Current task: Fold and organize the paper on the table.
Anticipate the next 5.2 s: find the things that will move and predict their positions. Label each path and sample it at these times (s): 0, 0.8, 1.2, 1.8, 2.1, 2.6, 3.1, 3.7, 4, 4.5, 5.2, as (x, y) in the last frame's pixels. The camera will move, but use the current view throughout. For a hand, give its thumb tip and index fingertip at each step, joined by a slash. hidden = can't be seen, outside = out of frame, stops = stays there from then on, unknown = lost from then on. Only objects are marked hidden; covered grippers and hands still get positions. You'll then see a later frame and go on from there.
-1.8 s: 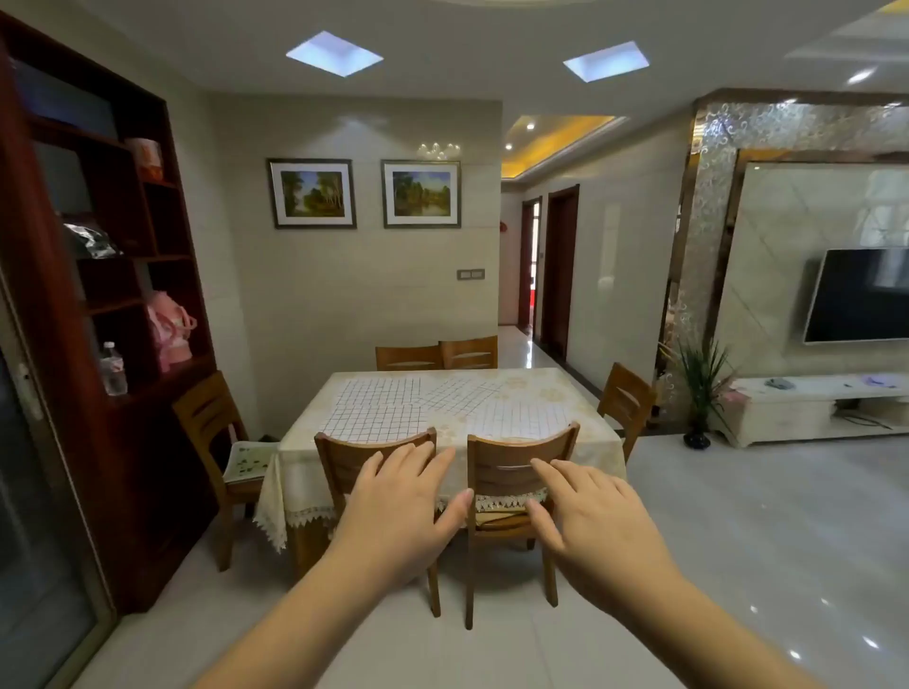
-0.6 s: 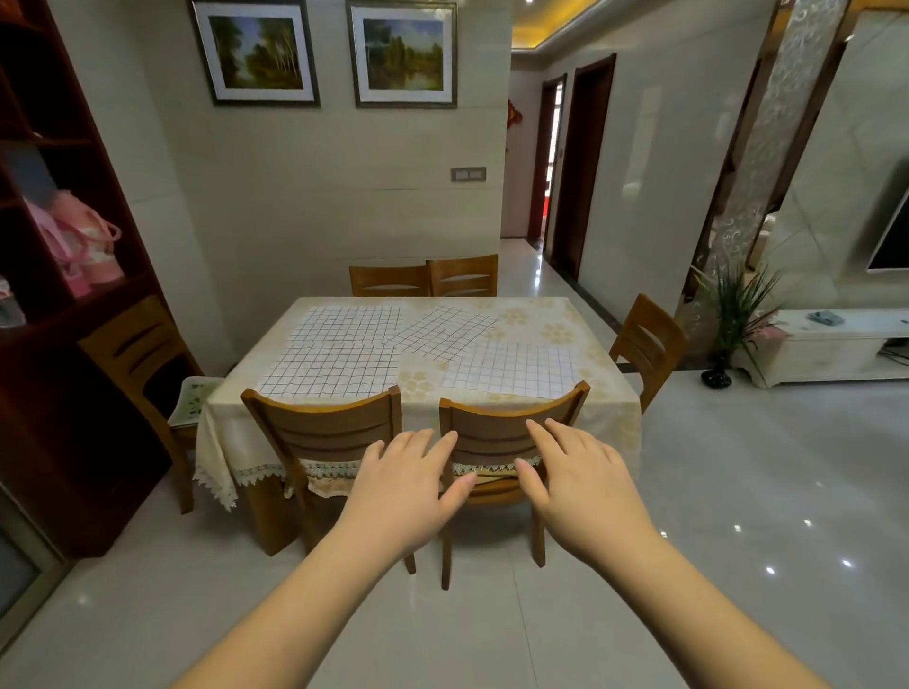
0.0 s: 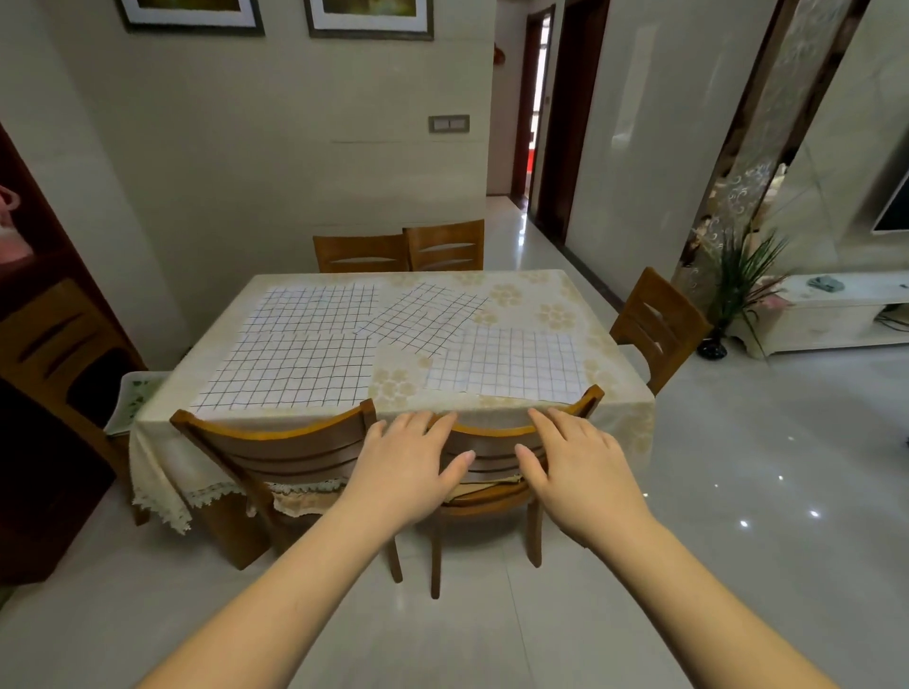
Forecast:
white grid-patterned paper: (507, 362) (507, 362) (507, 362) (507, 362) (513, 358) (520, 354) (532, 348) (539, 344) (526, 346) (527, 353) (485, 344)
left hand: (472, 447)/(455, 403) (479, 364)/(467, 349) (469, 354)/(461, 342) (455, 375)/(447, 371) (457, 384)/(445, 378) (480, 368)/(461, 367) (512, 354)/(501, 346) (516, 352)/(515, 341) (467, 337)/(457, 326) (477, 329)/(469, 333) (433, 309)/(425, 325)
right hand: (519, 439)/(531, 400) (515, 349)/(517, 333) (497, 342)/(501, 331) (499, 360)/(500, 352) (507, 370)/(506, 363) (509, 375)/(506, 368) (513, 335)/(509, 342) (508, 324)/(516, 325) (496, 317)/(501, 323) (523, 321)/(523, 321) (527, 319)/(527, 318)

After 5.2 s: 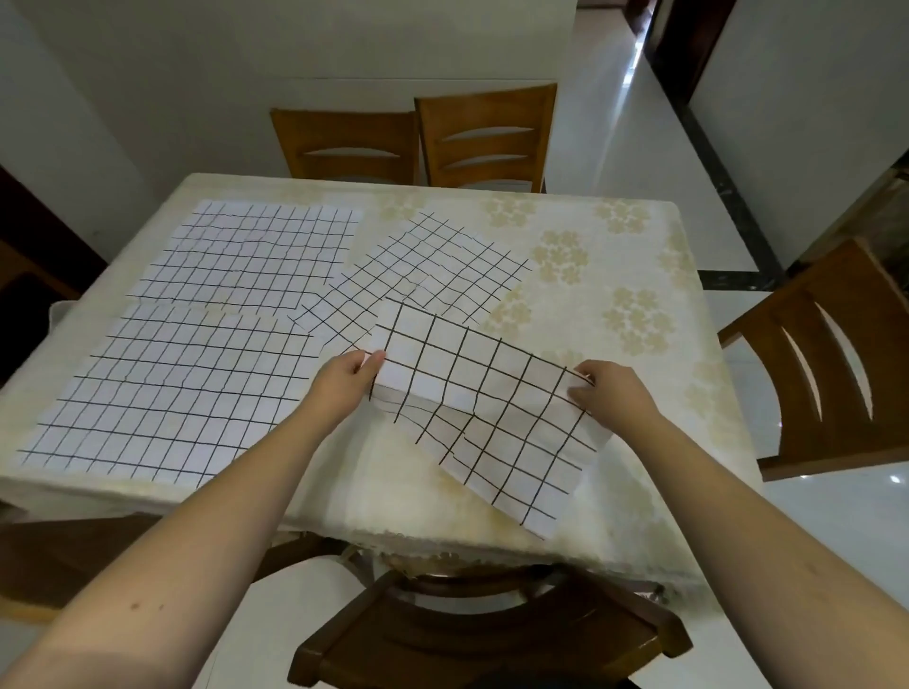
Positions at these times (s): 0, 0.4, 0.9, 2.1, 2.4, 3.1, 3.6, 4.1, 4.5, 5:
white grid-patterned paper: (483, 412) (498, 447) (494, 454) (475, 449) (477, 445) (493, 446) (531, 468) (538, 473) (531, 472) (530, 471)
left hand: (381, 352)/(362, 384) (408, 408)/(401, 396) (394, 435)/(372, 428) (361, 457)/(360, 458) (371, 460)/(360, 457) (410, 458)/(410, 461) (500, 489)/(504, 489) (536, 498)/(534, 493) (496, 515)/(493, 463) (506, 526)/(496, 469)
right hand: (572, 387)/(575, 372) (594, 429)/(590, 415) (546, 466)/(552, 428) (527, 501)/(538, 459) (486, 502)/(493, 463) (479, 472)/(478, 441) (566, 447)/(549, 439) (611, 456)/(607, 445) (559, 493)/(543, 457) (565, 504)/(561, 469)

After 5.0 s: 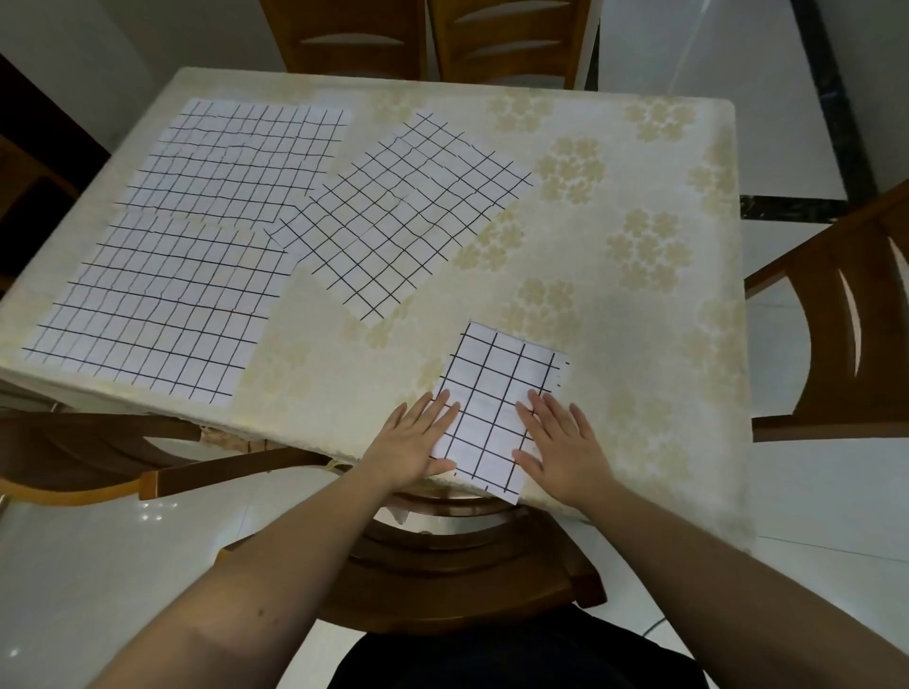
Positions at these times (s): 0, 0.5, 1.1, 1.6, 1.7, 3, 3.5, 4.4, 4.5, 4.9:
white grid-patterned paper: (496, 408) (491, 409) (494, 411) (486, 410) (485, 409) (457, 440) (451, 430) (442, 443) (455, 464) (538, 603)
left hand: (455, 460)/(454, 403) (449, 468)/(454, 408) (455, 415)/(454, 412) (446, 382)/(436, 376) (446, 382)/(438, 376) (417, 406)/(420, 394) (406, 393)/(418, 378) (399, 408)/(414, 392) (404, 423)/(424, 408) (478, 527)/(488, 526)
right hand: (519, 444)/(526, 408) (505, 427)/(511, 397) (528, 446)/(536, 409) (539, 433)/(537, 402) (538, 434)/(536, 401) (503, 398)/(496, 385) (483, 416)/(504, 424) (487, 457)/(497, 428) (504, 482)/(514, 449) (603, 655)/(615, 608)

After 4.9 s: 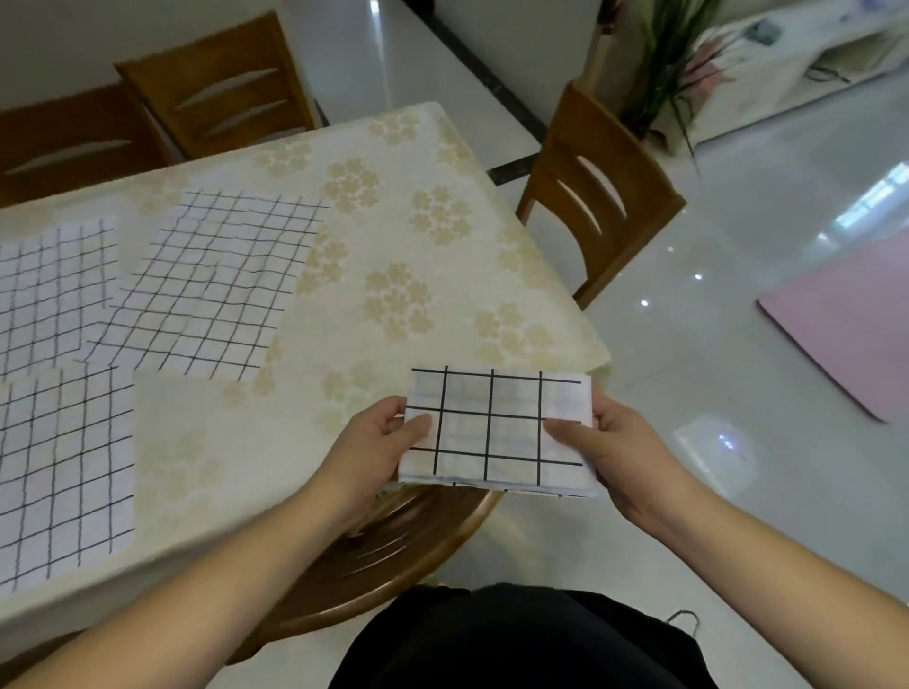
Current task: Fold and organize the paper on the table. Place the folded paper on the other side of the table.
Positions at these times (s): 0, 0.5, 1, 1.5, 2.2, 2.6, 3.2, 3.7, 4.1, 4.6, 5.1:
white grid-patterned paper: (497, 432) (764, 485) (903, 466) (867, 321) (896, 201) (901, 136) (791, 64) (746, 16) outside outside outside
left hand: (431, 416)/(437, 414) (666, 459)/(659, 449) (784, 416)/(807, 428) (781, 296)/(771, 290) (816, 196)/(810, 193) (829, 143)/(816, 138) (737, 85)/(726, 78) (708, 36)/(694, 36) (675, 9)/(668, 4) (579, 6)/outside (517, 8)/(509, 4)
right hand: (549, 425)/(539, 398) (823, 477)/(819, 460) outside outside outside outside (815, 64)/(810, 56) (757, 17)/(750, 13) outside outside outside

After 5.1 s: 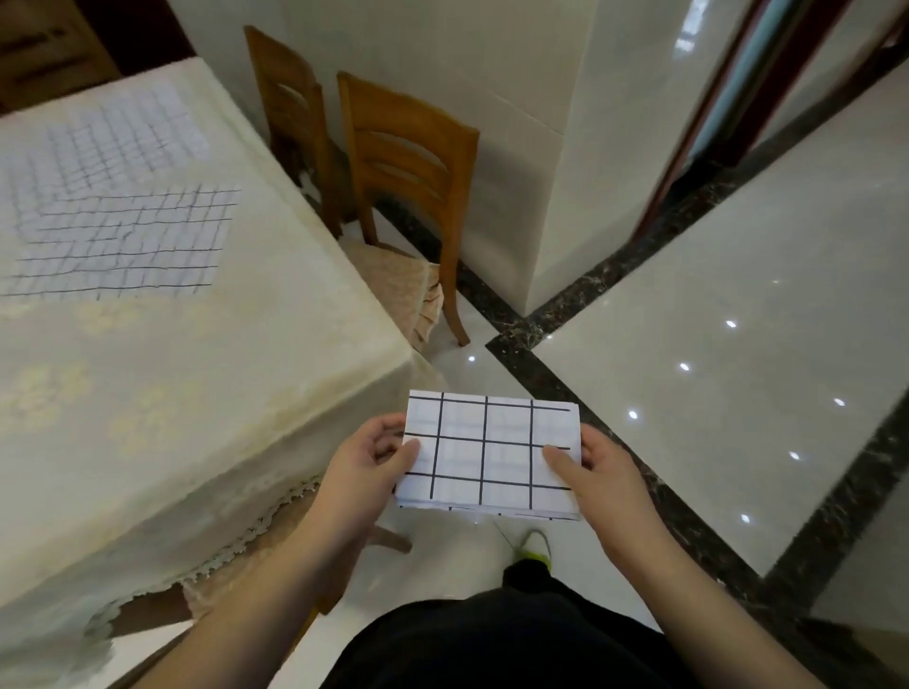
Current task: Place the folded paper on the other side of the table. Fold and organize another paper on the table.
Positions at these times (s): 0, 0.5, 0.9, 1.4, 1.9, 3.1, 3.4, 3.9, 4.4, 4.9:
white grid-patterned paper: (490, 453) (471, 372) (416, 329) (364, 306) (346, 323) (348, 347) (343, 334) stops
left hand: (416, 438)/(418, 417) (406, 376)/(403, 360) (357, 339)/(350, 329) (326, 332)/(315, 330) (351, 341)/(341, 352) (364, 333)/(332, 369) (366, 331)/(319, 363) (283, 303)/(267, 315) (229, 261)/(209, 271) (233, 267)/(213, 279)
right hand: (545, 450)/(544, 427) (515, 341)/(506, 329) (444, 292)/(435, 283) (367, 262)/(362, 260) (325, 280)/(320, 281) (340, 322)/(310, 327) (312, 293)/(285, 304) (270, 232)/(249, 220) (250, 224)/(233, 214) (247, 240)/(228, 232)

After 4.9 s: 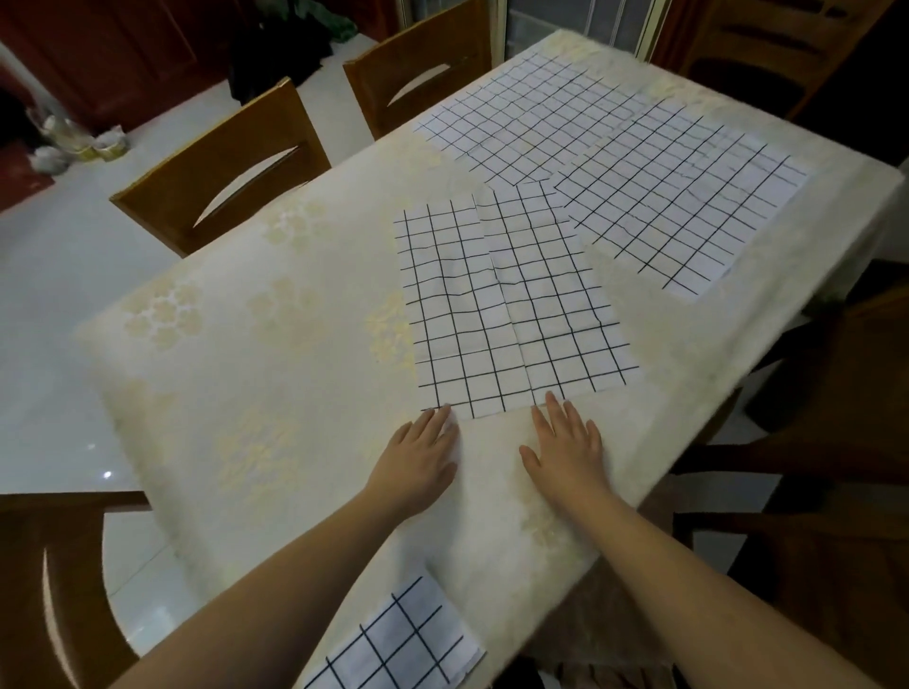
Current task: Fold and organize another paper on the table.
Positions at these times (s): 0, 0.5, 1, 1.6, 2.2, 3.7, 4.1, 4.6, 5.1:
white grid-patterned paper: (507, 294) (506, 313) (465, 384) (433, 436) (444, 432) (441, 435) (447, 428) (446, 427) (431, 444)
left hand: (455, 459)/(453, 419) (431, 487)/(419, 463) (332, 578)/(338, 533) (279, 578)/(306, 563) (320, 426)/(308, 414) (325, 403)/(319, 401) (312, 404)/(318, 387) (310, 414)/(311, 396) (245, 423)/(238, 426)
right hand: (523, 441)/(537, 401) (513, 461)/(522, 425) (430, 577)/(448, 519) (418, 589)/(432, 566) (513, 474)/(542, 438) (534, 425)/(543, 432) (550, 426)/(554, 431) (543, 446)/(544, 436) (543, 464)/(546, 466)

